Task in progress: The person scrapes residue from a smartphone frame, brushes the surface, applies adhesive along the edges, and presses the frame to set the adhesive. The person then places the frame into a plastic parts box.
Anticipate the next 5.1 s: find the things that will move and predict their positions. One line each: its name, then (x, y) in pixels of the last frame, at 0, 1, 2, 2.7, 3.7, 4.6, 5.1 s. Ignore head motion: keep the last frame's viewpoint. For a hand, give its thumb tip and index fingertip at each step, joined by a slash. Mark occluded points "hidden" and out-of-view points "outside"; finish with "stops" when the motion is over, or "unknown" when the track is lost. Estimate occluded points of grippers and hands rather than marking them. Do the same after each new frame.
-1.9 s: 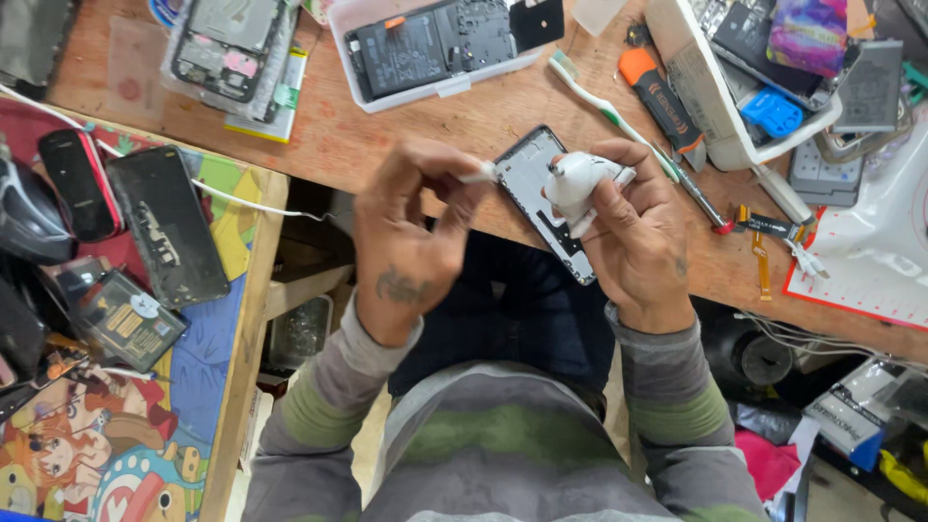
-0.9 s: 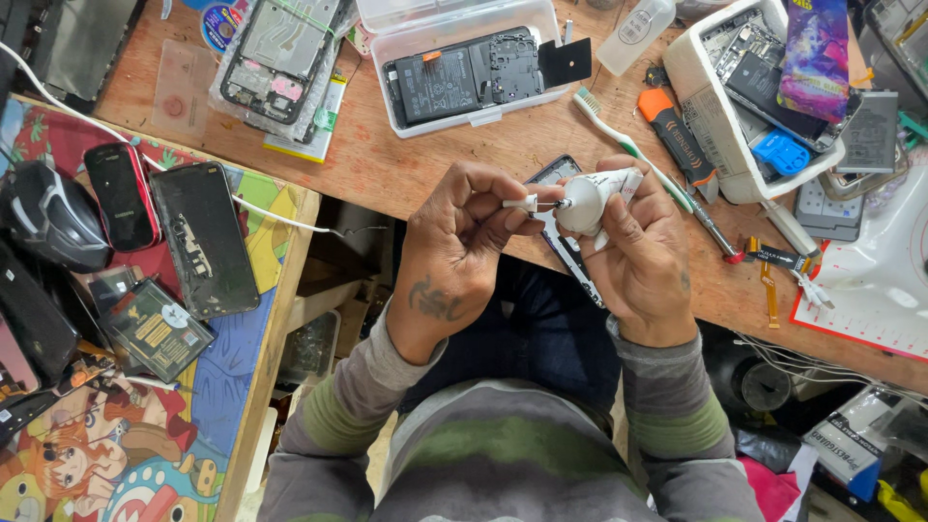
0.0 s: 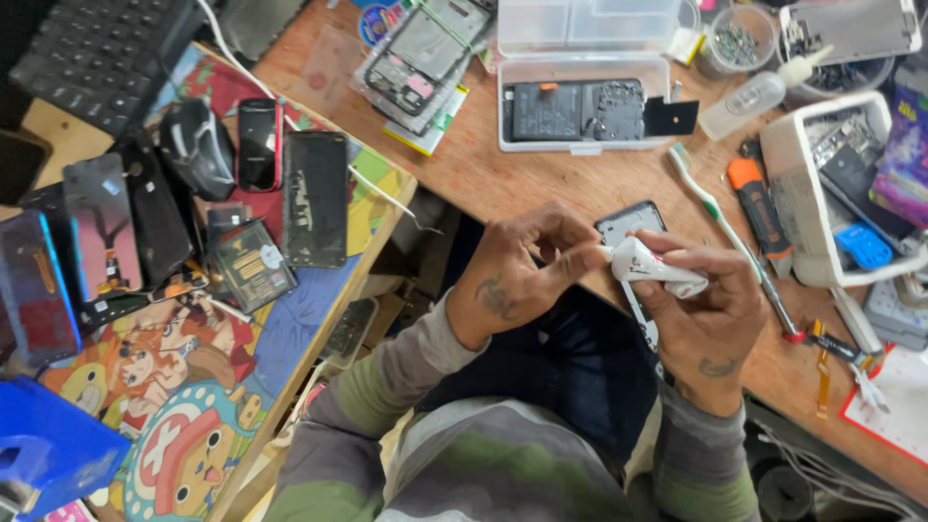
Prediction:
white glue tube with red lettering: (650, 265) (560, 263) (533, 233) (497, 156) (515, 152) stops
small white glue cap with pin: (605, 252) (536, 251) (541, 205) (493, 122) (512, 114) stops
purple-edged smartphone frame: (644, 278) (644, 278) (644, 278) (644, 278) (676, 271) (679, 228) (665, 237)
left hand: (599, 251)/(584, 247) (534, 246)/(544, 226) (546, 242)/(536, 192) (495, 152)/(477, 129) (617, 215)/(614, 209) (649, 287)/(640, 216) (626, 262)/(631, 225)
right hand: (636, 275)/(675, 256) (575, 245)/(587, 215) (556, 235)/(568, 200) (696, 290)/(722, 260) (643, 333)/(746, 276) (631, 313)/(722, 252) (666, 301)/(698, 265)

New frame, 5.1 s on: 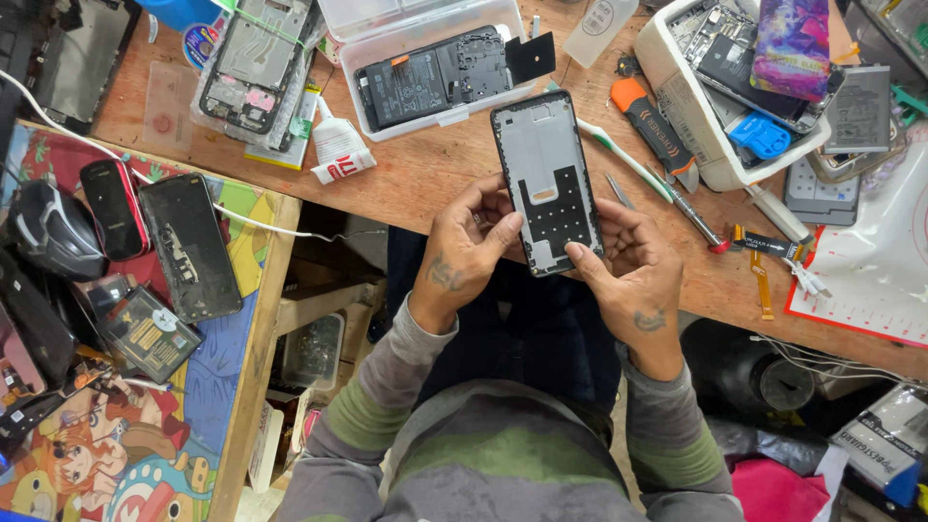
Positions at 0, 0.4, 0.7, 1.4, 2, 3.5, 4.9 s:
purple-edged smartphone frame: (548, 184) (547, 185) (545, 188) (540, 195) (537, 200) (547, 207) (541, 220)
left hand: (522, 219)/(521, 179) (515, 215)/(518, 184) (505, 202)/(516, 192) (499, 190)/(510, 197) (490, 191)/(500, 211) (512, 205)/(502, 180) (504, 166)/(499, 140)
right hand: (572, 247)/(596, 201) (568, 250)/(594, 208) (565, 252)/(593, 211) (563, 256)/(584, 215) (562, 263)/(587, 222) (572, 272)/(594, 230) (573, 278)/(580, 238)

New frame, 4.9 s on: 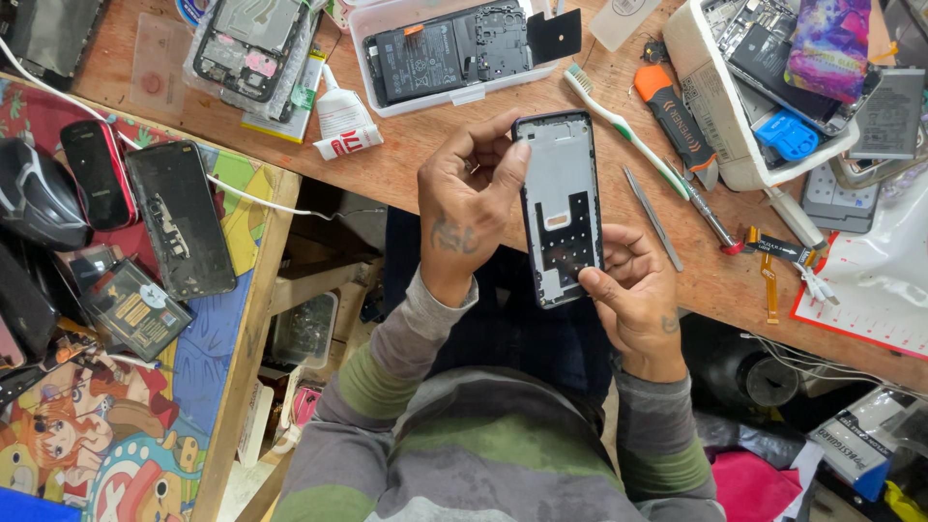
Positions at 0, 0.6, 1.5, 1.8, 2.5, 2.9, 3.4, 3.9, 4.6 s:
purple-edged smartphone frame: (558, 209) (549, 217) (547, 223) (544, 226) (538, 229) stops
left hand: (523, 148)/(518, 118) (504, 139)/(504, 143) (518, 149)/(514, 153) (527, 149)/(515, 155) (515, 128)/(510, 158) (520, 136)/(520, 134) (516, 142)/(504, 154) (518, 134)/(528, 146) (524, 174)/(522, 173)
right hand: (583, 270)/(593, 229) (576, 280)/(596, 242) (568, 286)/(589, 251) (568, 287)/(585, 252) (569, 288)/(586, 253) (574, 288)/(589, 253) (570, 287)/(585, 252) (577, 289)/(585, 251) (592, 250)/(599, 248)

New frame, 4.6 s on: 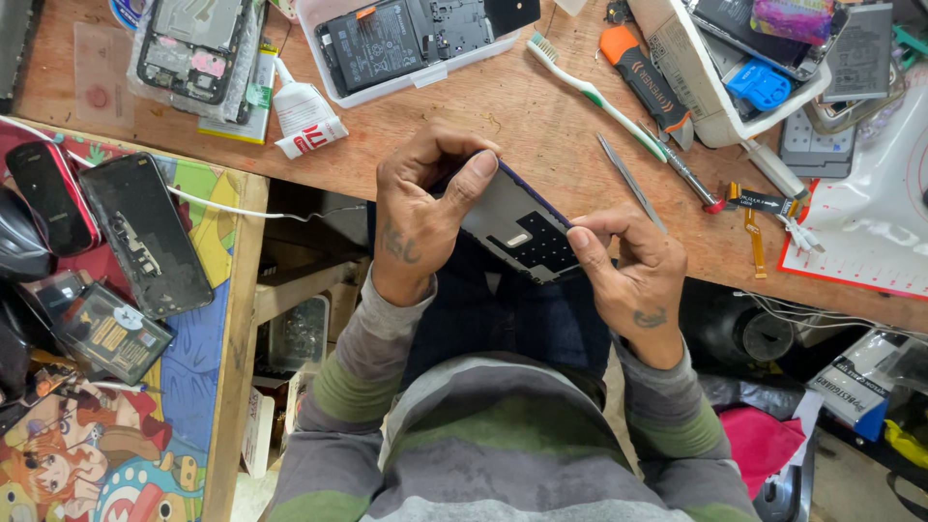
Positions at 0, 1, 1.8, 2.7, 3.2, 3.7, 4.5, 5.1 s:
purple-edged smartphone frame: (515, 220) (529, 225) (524, 219) (531, 223) (534, 231) (537, 229) (538, 227) (534, 217)
left hand: (492, 159)/(490, 158) (502, 180)/(498, 178) (489, 171)/(490, 172) (486, 178)/(487, 179) (516, 195)/(501, 176) (524, 189)/(507, 187) (510, 186)/(502, 184) (501, 183)/(493, 181)
right hand: (573, 231)/(580, 228) (554, 207)/(570, 209) (532, 245)/(547, 198) (554, 206)/(593, 172) (555, 209)/(586, 181) (549, 204)/(588, 181) (566, 202)/(602, 169) (594, 211)/(617, 169)

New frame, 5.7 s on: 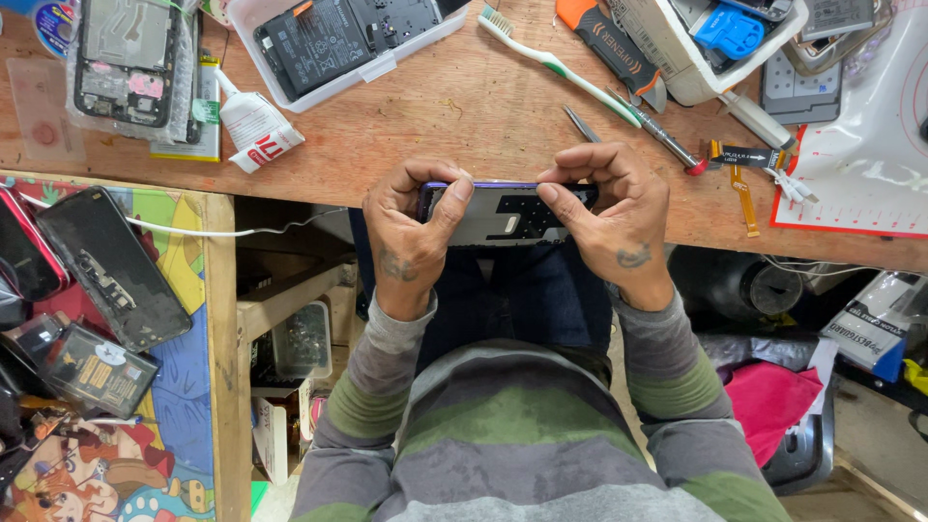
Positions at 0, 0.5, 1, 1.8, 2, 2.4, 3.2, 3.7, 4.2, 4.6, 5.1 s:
left hand: (465, 184)/(457, 180) (461, 185)/(453, 181) (462, 189)/(454, 185) (460, 184)/(452, 180) (457, 181)/(454, 179) (465, 193)/(457, 192) (460, 202)/(449, 198) (455, 199)/(446, 195) stops
right hand: (544, 187)/(564, 158) (630, 166)/(647, 158) (586, 203)/(597, 178) (585, 193)/(588, 184) (584, 198)/(592, 174) (569, 190)/(584, 174) (622, 158)/(605, 182) (576, 179)/(580, 176) (569, 180)/(574, 190) (629, 142)/(623, 155) (577, 199)/(578, 170)

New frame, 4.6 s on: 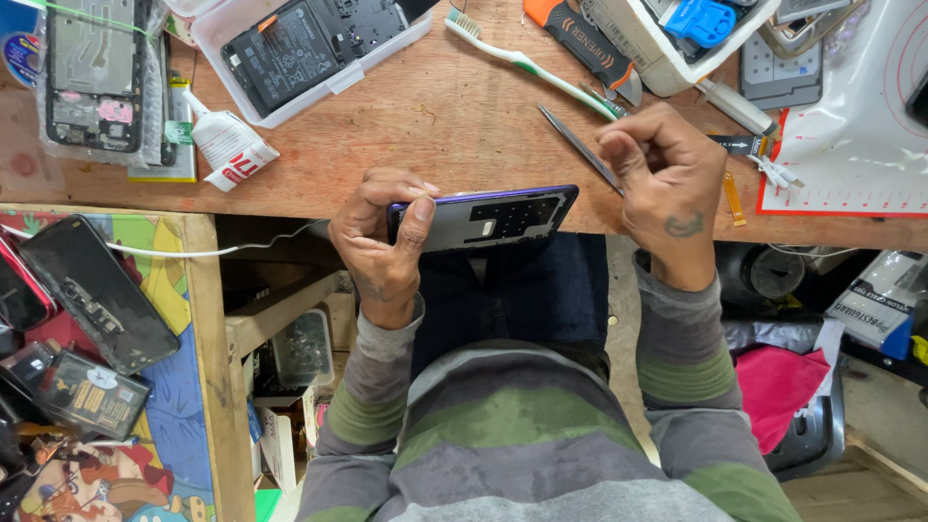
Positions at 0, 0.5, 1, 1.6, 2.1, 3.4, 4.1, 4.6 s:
left hand: (428, 199)/(421, 198) (427, 195)/(421, 194) (424, 196)/(419, 194) (419, 192)/(417, 192) (421, 188)/(416, 187) (424, 188)/(418, 184) (430, 184)/(422, 183) (423, 179)/(420, 182)
right hand: (609, 135)/(605, 147) (559, 197)/(558, 167) (556, 186)/(558, 176) (543, 187)/(552, 177) (543, 201)/(557, 167) (536, 173)/(562, 158) (523, 175)/(564, 156) (509, 195)/(565, 138)

